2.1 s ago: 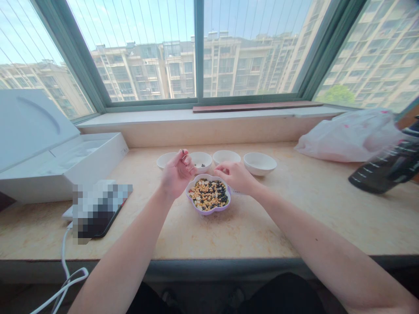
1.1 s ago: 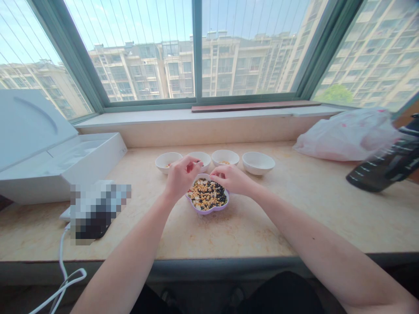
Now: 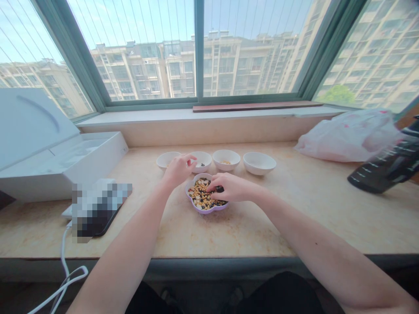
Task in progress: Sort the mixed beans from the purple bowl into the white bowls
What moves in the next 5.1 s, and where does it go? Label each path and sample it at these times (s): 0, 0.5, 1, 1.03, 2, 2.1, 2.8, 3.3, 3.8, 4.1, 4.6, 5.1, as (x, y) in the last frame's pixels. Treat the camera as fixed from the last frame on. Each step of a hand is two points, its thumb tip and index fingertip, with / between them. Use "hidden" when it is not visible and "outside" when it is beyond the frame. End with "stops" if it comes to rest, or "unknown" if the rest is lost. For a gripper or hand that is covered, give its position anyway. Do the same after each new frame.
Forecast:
left hand: (195, 163)/(197, 162) (203, 174)/(208, 174) (203, 175)/(208, 174) (203, 175)/(208, 174) (202, 175)/(206, 176) (203, 175)/(206, 176) (204, 176)/(207, 178) (204, 185)/(205, 191) (202, 187)/(205, 191) (203, 189)/(204, 193) (204, 191)/(207, 194) (205, 191)/(205, 197)

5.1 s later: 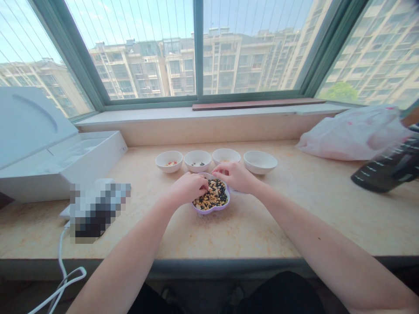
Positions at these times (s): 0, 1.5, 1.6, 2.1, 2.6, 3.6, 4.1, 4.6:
yellow soybean: hidden (185, 149) (187, 150) (194, 155) hidden hidden hidden hidden
left hand: (205, 190)/(204, 197) (189, 148)/(190, 156) (191, 149)/(191, 156) (204, 160)/(198, 162) (210, 168)/(210, 170) (199, 170)/(201, 170) (200, 185)/(203, 188) (202, 183)/(203, 189)
right hand: (215, 174)/(214, 180) (212, 179)/(211, 183) (212, 179)/(211, 183) (212, 179)/(212, 183) (220, 168)/(220, 170) (224, 163)/(224, 165) (210, 184)/(206, 187) (205, 190)/(203, 191)

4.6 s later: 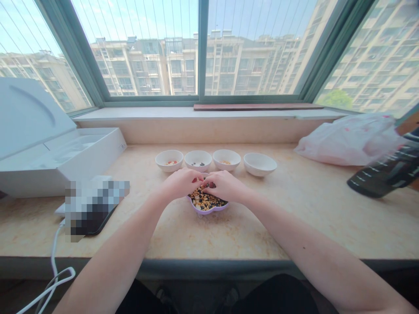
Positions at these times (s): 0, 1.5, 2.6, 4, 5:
left hand: (202, 183)/(202, 189) (199, 183)/(201, 187) (200, 183)/(202, 188) (202, 192)/(203, 195) (207, 192)/(205, 199)
right hand: (205, 191)/(203, 191) (225, 154)/(226, 166) (221, 162)/(222, 163) (221, 166)/(220, 169) (213, 176)/(214, 182)

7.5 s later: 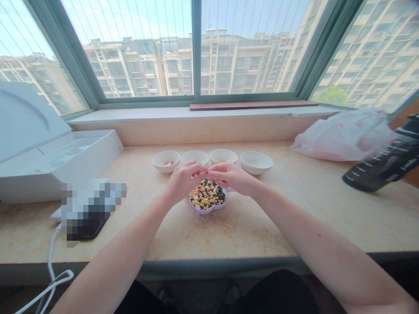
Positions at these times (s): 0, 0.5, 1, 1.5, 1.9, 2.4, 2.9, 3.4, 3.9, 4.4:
black bean: hidden hidden hidden hidden hidden hidden (185, 156) (184, 153) (197, 162) hidden
left hand: (207, 173)/(207, 176) (203, 176)/(205, 178) (203, 187)/(207, 190) (204, 191)/(208, 194) (203, 193)/(203, 199) (203, 186)/(203, 189) (192, 160)/(190, 166) (185, 153)/(187, 159) (197, 163)/(199, 167) (192, 156)/(193, 158)
right hand: (207, 175)/(207, 182) (222, 160)/(221, 162) (232, 160)/(228, 157) (223, 161)/(222, 162) (221, 163)/(219, 164) (220, 163)/(218, 165) (209, 178)/(209, 182) (210, 180)/(210, 183) (211, 176)/(212, 182) (216, 171)/(217, 177)

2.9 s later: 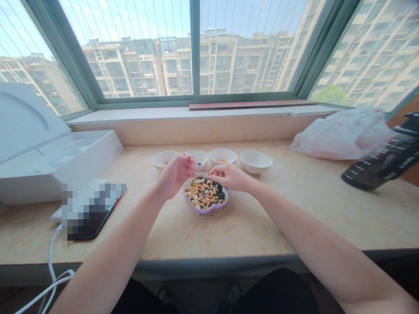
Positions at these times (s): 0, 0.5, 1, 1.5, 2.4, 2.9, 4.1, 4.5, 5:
black bean: (185, 156) (183, 153) (196, 162) hidden hidden hidden hidden hidden hidden
pale pink peanut: hidden hidden hidden hidden hidden hidden (223, 152) (215, 159) (205, 165)
left hand: (191, 160)/(189, 165) (185, 153)/(186, 158) (197, 162)/(198, 166) (192, 156)/(193, 158) (194, 176)/(195, 180) (197, 177)/(197, 182) (200, 175)/(195, 183) (199, 173)/(199, 179) (205, 169)/(207, 166)
right hand: (209, 178)/(209, 182) (210, 179)/(209, 183) (210, 176)/(212, 181) (215, 171)/(216, 176) (208, 186)/(206, 186) (209, 190)/(207, 193) (220, 150)/(223, 160) (213, 159)/(215, 166) (208, 168)/(208, 170)

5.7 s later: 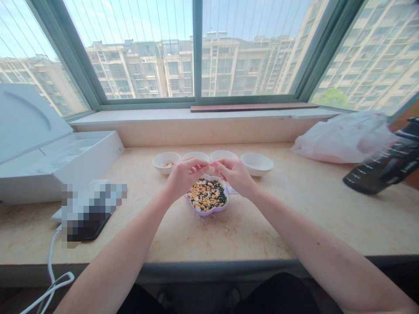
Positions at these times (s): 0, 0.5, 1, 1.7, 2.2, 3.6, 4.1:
pale pink peanut: (211, 165) (189, 155) hidden hidden hidden hidden hidden
left hand: (208, 168)/(209, 168) (189, 156)/(190, 158) (169, 162)/(170, 163) (195, 176)/(198, 180) (197, 176)/(198, 181) (197, 177)/(198, 182) (198, 180)/(200, 183)
right hand: (211, 163)/(211, 171) (211, 165)/(210, 172) (208, 175)/(208, 179) (205, 194)/(201, 196) (207, 194)/(204, 199) (216, 162)/(214, 165) (213, 168)/(213, 169)

